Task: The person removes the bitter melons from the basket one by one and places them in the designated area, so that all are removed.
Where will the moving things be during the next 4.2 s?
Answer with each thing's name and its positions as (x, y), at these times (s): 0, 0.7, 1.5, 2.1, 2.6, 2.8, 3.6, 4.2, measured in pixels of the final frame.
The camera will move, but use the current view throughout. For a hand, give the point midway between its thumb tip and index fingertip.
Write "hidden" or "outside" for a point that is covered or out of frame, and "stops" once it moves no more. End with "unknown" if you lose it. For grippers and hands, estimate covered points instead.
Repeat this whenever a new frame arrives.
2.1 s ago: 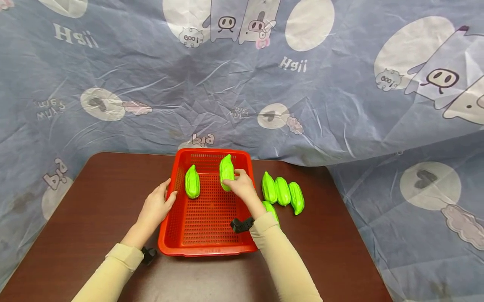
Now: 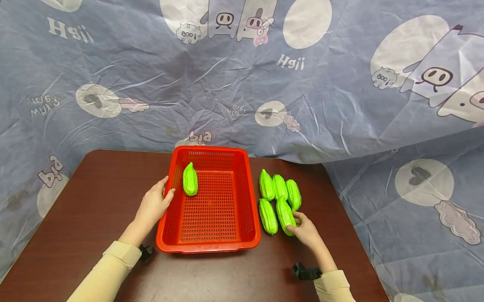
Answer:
right hand: (295, 219) (293, 223) (292, 218) (263, 183) (222, 172) (212, 174) (199, 181) (197, 185)

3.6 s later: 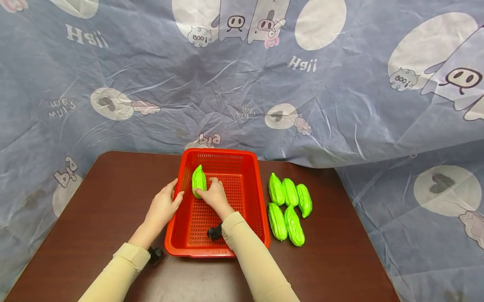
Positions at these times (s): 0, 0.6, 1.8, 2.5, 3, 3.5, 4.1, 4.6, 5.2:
green bitter melon: (199, 181) (199, 181) (201, 181) (205, 176) (216, 173) (243, 175) (286, 189) (308, 206) (313, 227)
right hand: (207, 184) (206, 188) (207, 188) (214, 182) (227, 181) (255, 183) (297, 200) (319, 216) (325, 235)

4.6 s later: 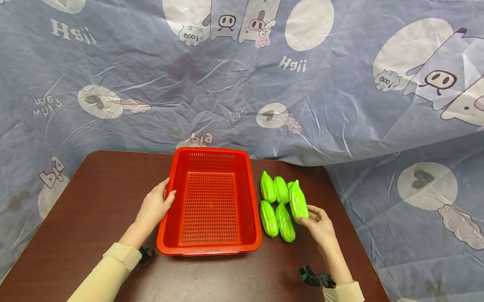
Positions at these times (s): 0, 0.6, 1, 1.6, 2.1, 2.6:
green bitter melon: (298, 203) (303, 223) (302, 227) stops
right hand: (309, 212) (315, 231) (313, 236) stops

